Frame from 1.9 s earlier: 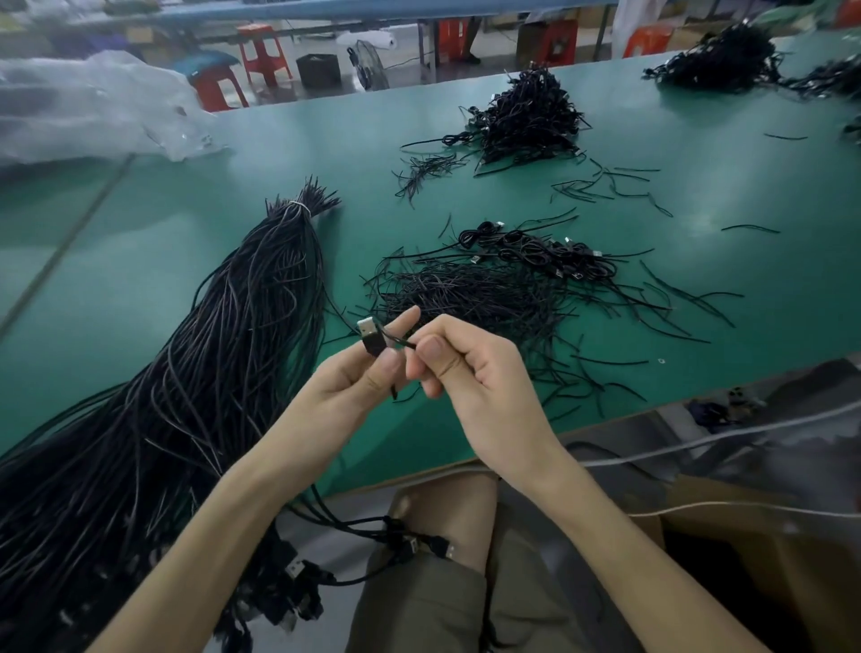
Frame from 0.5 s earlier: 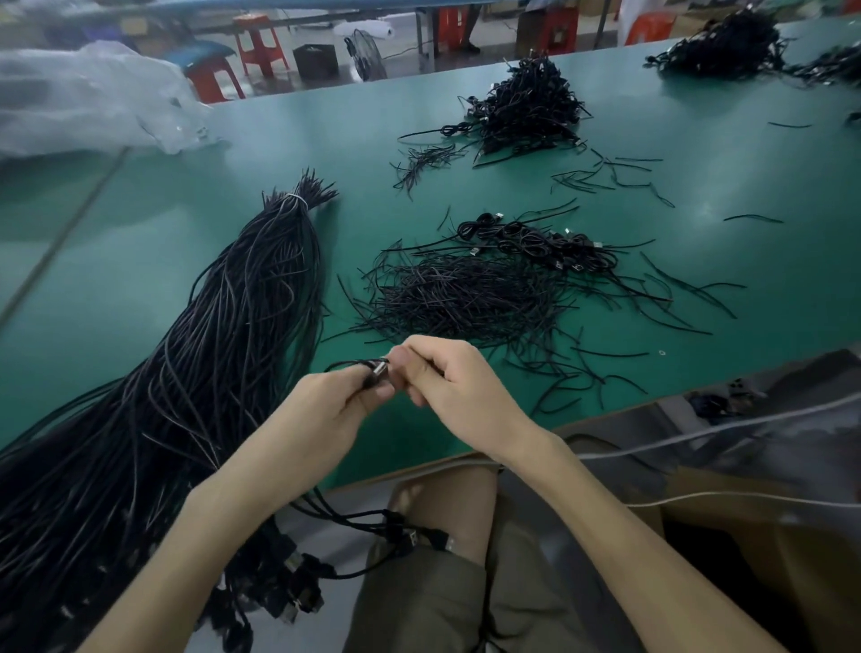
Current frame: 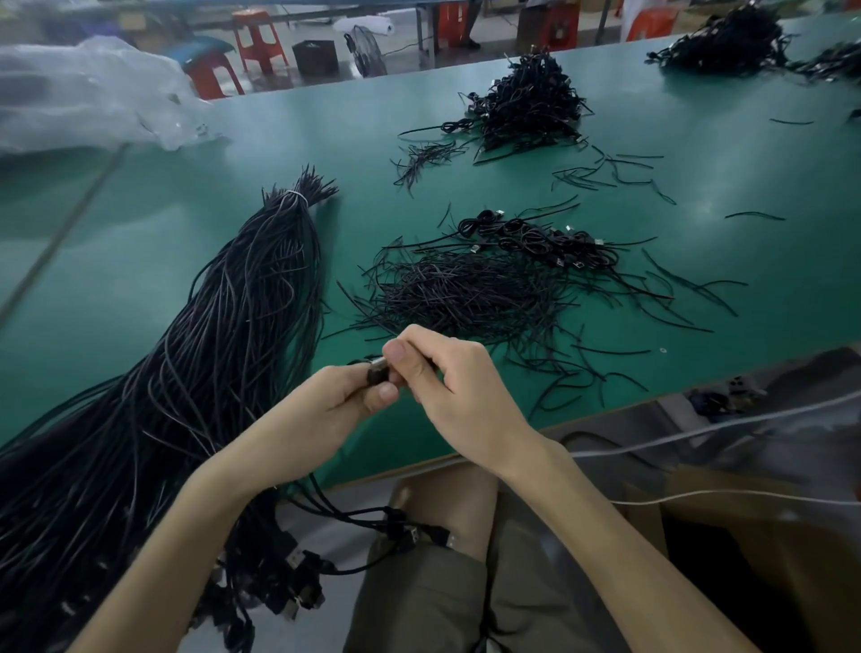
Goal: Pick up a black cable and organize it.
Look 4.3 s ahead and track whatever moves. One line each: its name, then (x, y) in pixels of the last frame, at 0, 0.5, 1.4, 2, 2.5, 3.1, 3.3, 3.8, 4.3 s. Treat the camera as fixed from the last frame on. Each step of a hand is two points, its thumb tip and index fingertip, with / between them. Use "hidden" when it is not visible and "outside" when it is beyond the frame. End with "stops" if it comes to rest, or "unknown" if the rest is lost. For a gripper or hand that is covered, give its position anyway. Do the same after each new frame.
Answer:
black USB cable: (374, 369) (309, 305) (341, 338) (344, 345) (355, 363) (381, 369) (394, 389) (403, 361) (374, 331)
left hand: (399, 382)/(423, 385) (326, 297)/(365, 345) (339, 308)/(386, 313) (349, 327)/(385, 351) (370, 356)/(398, 388) (378, 385)/(381, 371) (390, 393)/(387, 370) (394, 370)/(366, 402) (369, 343)/(366, 379)
right hand: (395, 339)/(401, 378) (367, 377)/(381, 410) (372, 350)/(362, 363) (366, 381)/(365, 337) (375, 398)/(366, 365) (385, 395)/(387, 368) (407, 391)/(398, 382) (417, 369)/(406, 322) (480, 295)/(487, 292)

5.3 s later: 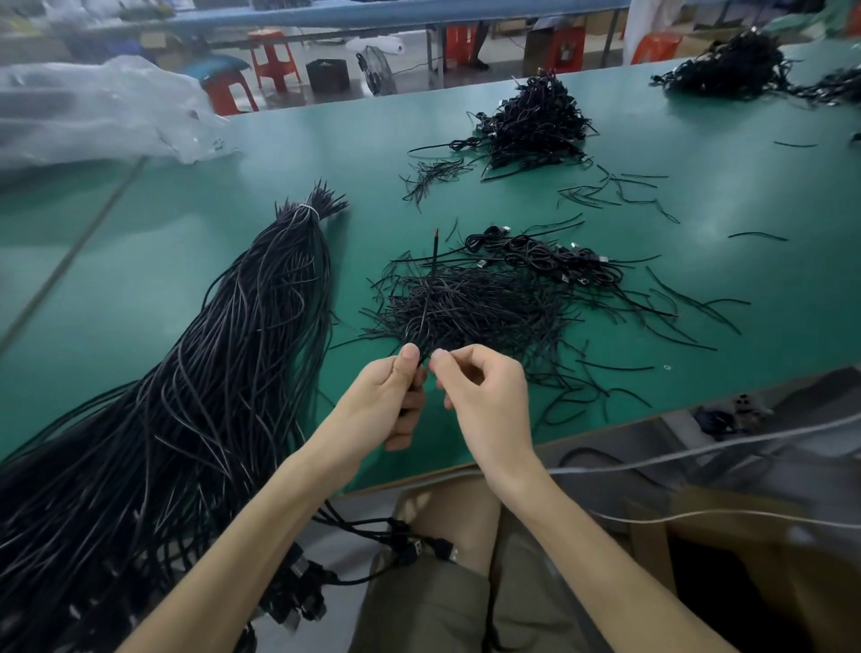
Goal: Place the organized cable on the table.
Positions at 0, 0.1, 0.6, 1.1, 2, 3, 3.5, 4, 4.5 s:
black USB cable: (421, 342) (419, 345) (437, 368) (420, 370) (418, 377) (398, 371) (404, 375) (361, 408) (504, 226)
black twist tie: (429, 361) (426, 363) (421, 377) (415, 391) (434, 362) (413, 368) (416, 368) hidden hidden
left hand: (414, 342)/(412, 384) (411, 343)/(410, 387) (430, 370)/(396, 417) (413, 359)/(389, 414) (415, 433)/(440, 358) (401, 332)/(395, 344) (413, 357)/(413, 360) (409, 362)/(393, 393) (344, 393)/(294, 394)
right hand: (438, 350)/(436, 379) (434, 356)/(431, 382) (407, 399)/(395, 335) (410, 401)/(410, 390) (447, 363)/(454, 380) (428, 363)/(436, 379) (431, 365)/(439, 382) (407, 376)/(412, 398) (503, 222)/(526, 214)

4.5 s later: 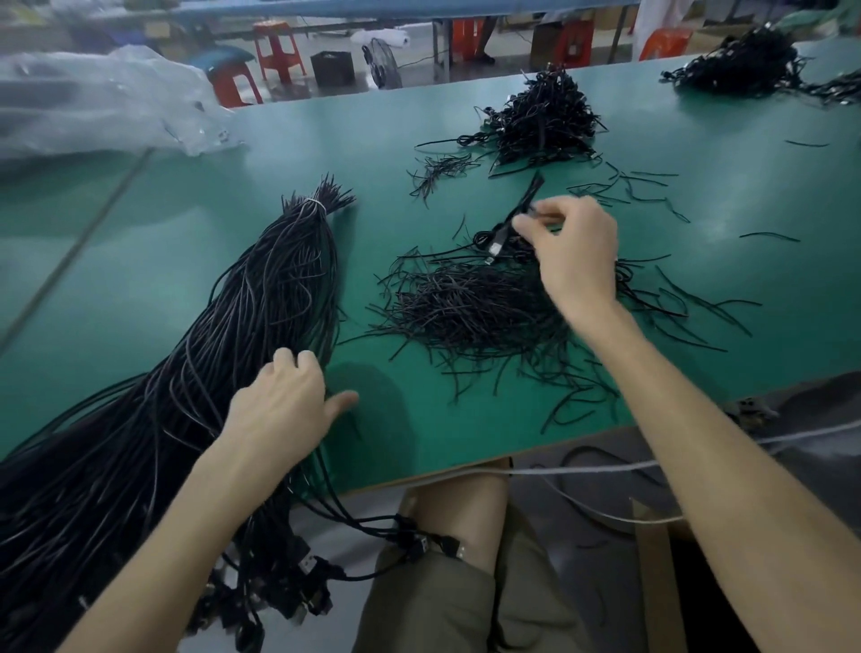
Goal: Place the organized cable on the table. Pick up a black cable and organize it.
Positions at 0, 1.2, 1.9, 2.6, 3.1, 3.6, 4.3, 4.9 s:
black USB cable: (515, 222) (567, 213) stops
black USB cable: hidden (430, 265) (380, 346) (377, 322) (339, 360) (367, 391) (327, 339) (344, 334)
left hand: (352, 387)/(303, 388) (318, 301)/(373, 287) (277, 270)/(294, 279) unknown
right hand: (515, 217)/(538, 210) (545, 300)/(525, 317) (533, 397)/(508, 388) (422, 338)/(412, 363) (383, 406)/(384, 440) (387, 361)/(397, 385) (396, 377)/(407, 399) (394, 367)/(406, 414)

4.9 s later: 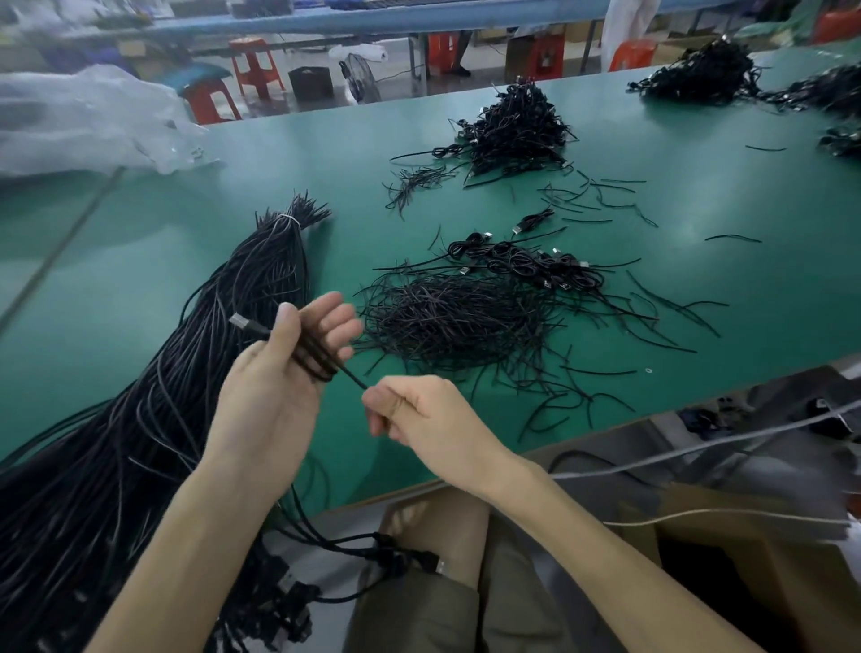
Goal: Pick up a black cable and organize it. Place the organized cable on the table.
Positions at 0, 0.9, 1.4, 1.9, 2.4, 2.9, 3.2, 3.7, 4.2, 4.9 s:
black USB cable: (312, 353) (380, 408) (360, 393) (342, 379) (353, 370) (398, 374) (404, 383) (409, 397) (416, 405) (410, 422)
black twist tie: hidden hidden hidden hidden (494, 307) (399, 397) (390, 405) hidden hidden hidden
left hand: (296, 308)/(344, 306) (380, 421)/(378, 419) (381, 455)/(353, 495) (335, 380)/(315, 426) (347, 371)/(346, 422) (390, 365)/(385, 423) (387, 376)/(393, 443) (389, 386)/(412, 439) (395, 386)/(379, 454) (389, 411)/(369, 464)
right hand: (366, 384)/(379, 431) (371, 445)/(387, 411) (397, 471)/(388, 475) (478, 335)/(483, 328) (498, 305)/(504, 308) (404, 388)/(452, 386) (383, 406)/(436, 396) (387, 432)/(375, 389) (395, 429)/(401, 400) (393, 437)/(400, 443)

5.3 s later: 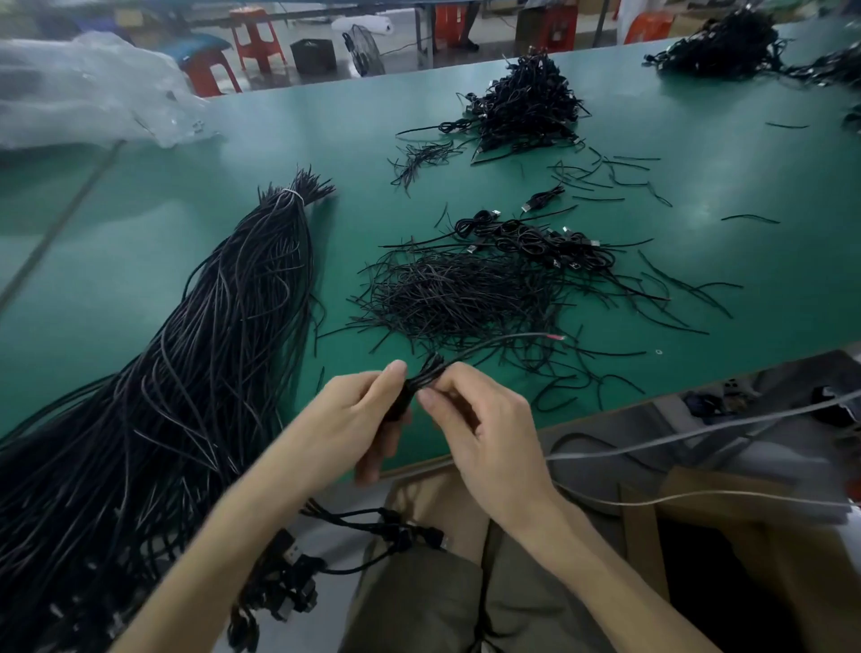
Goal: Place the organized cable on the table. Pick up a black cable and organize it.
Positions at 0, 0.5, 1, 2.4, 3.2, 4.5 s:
black USB cable: (418, 382) (413, 366) (402, 358) (406, 381) (570, 195) (570, 195)
black twist tie: (417, 386) (429, 350) (420, 361) hidden hidden hidden
left hand: (405, 359)/(405, 424) (405, 379)/(416, 337) (399, 313)/(404, 316) (412, 372)/(388, 407) (281, 391)/(240, 365) (274, 272)/(303, 269)
right hand: (423, 388)/(437, 413) (435, 351)/(445, 382) (433, 351)/(436, 372) (419, 379)/(436, 401) (458, 305)/(465, 279) (448, 405)/(434, 406)

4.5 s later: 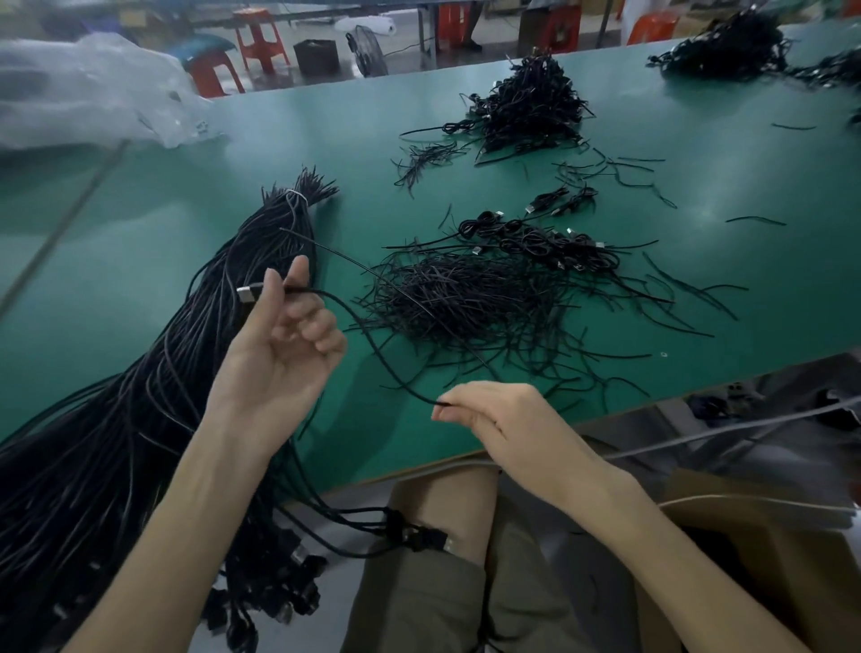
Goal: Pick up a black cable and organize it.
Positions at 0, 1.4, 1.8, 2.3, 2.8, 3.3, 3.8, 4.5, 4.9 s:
black USB cable: (357, 327) (374, 365) (354, 334) (370, 358) (365, 339) (390, 369) (408, 374) (375, 343) (375, 342)
left hand: (280, 274)/(309, 271) (412, 381)/(419, 365) (297, 269)/(336, 320) (388, 356)/(415, 349) (315, 293)/(348, 348) (403, 354)/(432, 387) (406, 379)/(391, 379) (360, 342)/(355, 390) (362, 347)/(366, 388)
right hand: (454, 407)/(439, 408) (397, 332)/(406, 387) (378, 374)/(409, 423) (395, 324)/(398, 390) (365, 392)/(370, 392) (412, 410)/(375, 353) (427, 396)/(403, 381) (446, 301)/(464, 269) (459, 289)/(460, 297)

